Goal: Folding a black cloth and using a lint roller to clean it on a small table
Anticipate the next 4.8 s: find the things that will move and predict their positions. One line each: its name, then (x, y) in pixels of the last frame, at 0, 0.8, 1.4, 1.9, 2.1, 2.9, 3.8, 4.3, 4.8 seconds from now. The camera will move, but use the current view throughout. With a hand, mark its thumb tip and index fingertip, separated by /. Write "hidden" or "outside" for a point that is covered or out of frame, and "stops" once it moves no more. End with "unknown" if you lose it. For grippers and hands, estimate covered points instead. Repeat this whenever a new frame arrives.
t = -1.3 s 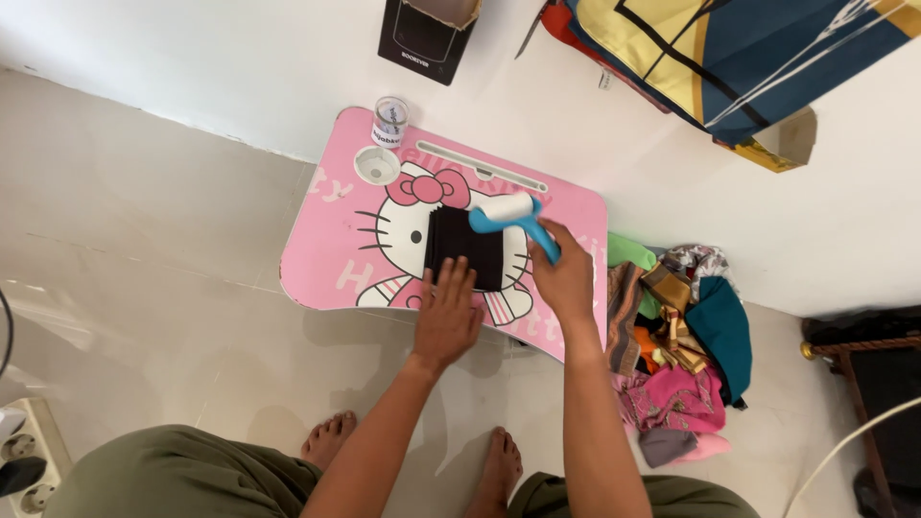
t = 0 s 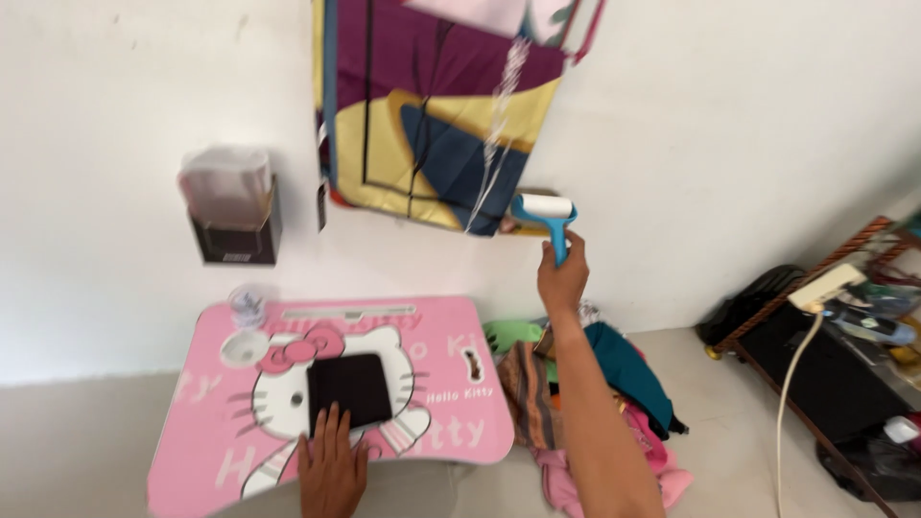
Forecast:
blue lint roller: (551, 222) (548, 244) stops
folded black cloth: (350, 393) (352, 402) (355, 401) (381, 376) (389, 389) (366, 385) (379, 386) stops
left hand: (364, 440)/(346, 411) (336, 384)/(333, 366) (334, 397)/(330, 378) (358, 357)/(356, 336) (368, 372)/(354, 357) (355, 414)/(320, 394) (286, 358)/(286, 354) (248, 303)/(236, 295) (238, 289)/(240, 286)
right hand: (549, 243)/(563, 232) (372, 366)/(386, 353) (376, 373)/(377, 355) (406, 351)/(403, 327) (414, 361)/(424, 334) (425, 412)/(390, 400) (442, 400)/(429, 370) (443, 409)/(431, 379) (437, 401)/(434, 379)

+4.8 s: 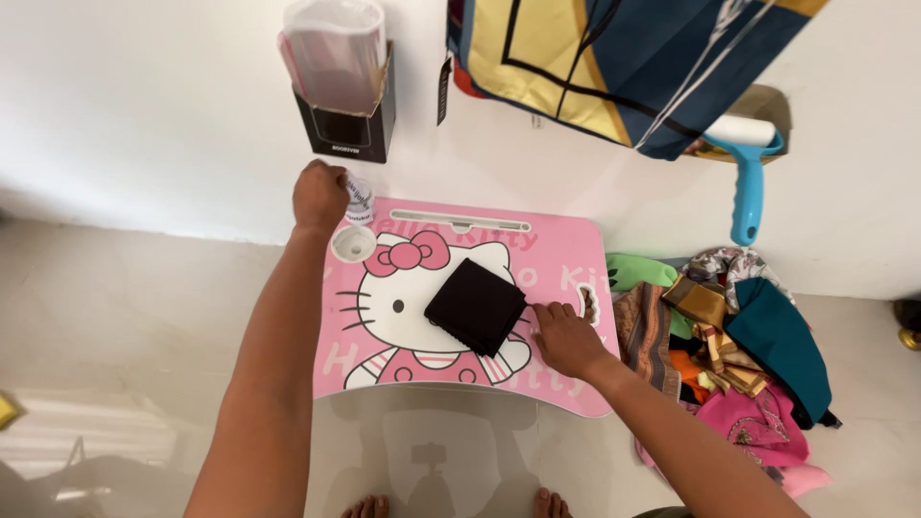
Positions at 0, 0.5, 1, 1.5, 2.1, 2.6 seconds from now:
white hijabku label: hidden (422, 253) (472, 284) stops
left hand: (341, 177)/(344, 173) (410, 256)/(412, 237) (460, 283)/(463, 272) (464, 283)/(467, 280) (458, 283)/(461, 274) (458, 333)/(442, 286)
right hand: (535, 336)/(535, 310) (485, 345)/(488, 312) (512, 335)/(518, 299) (493, 330)/(491, 291) (490, 323)/(490, 287) (504, 369)/(479, 333)

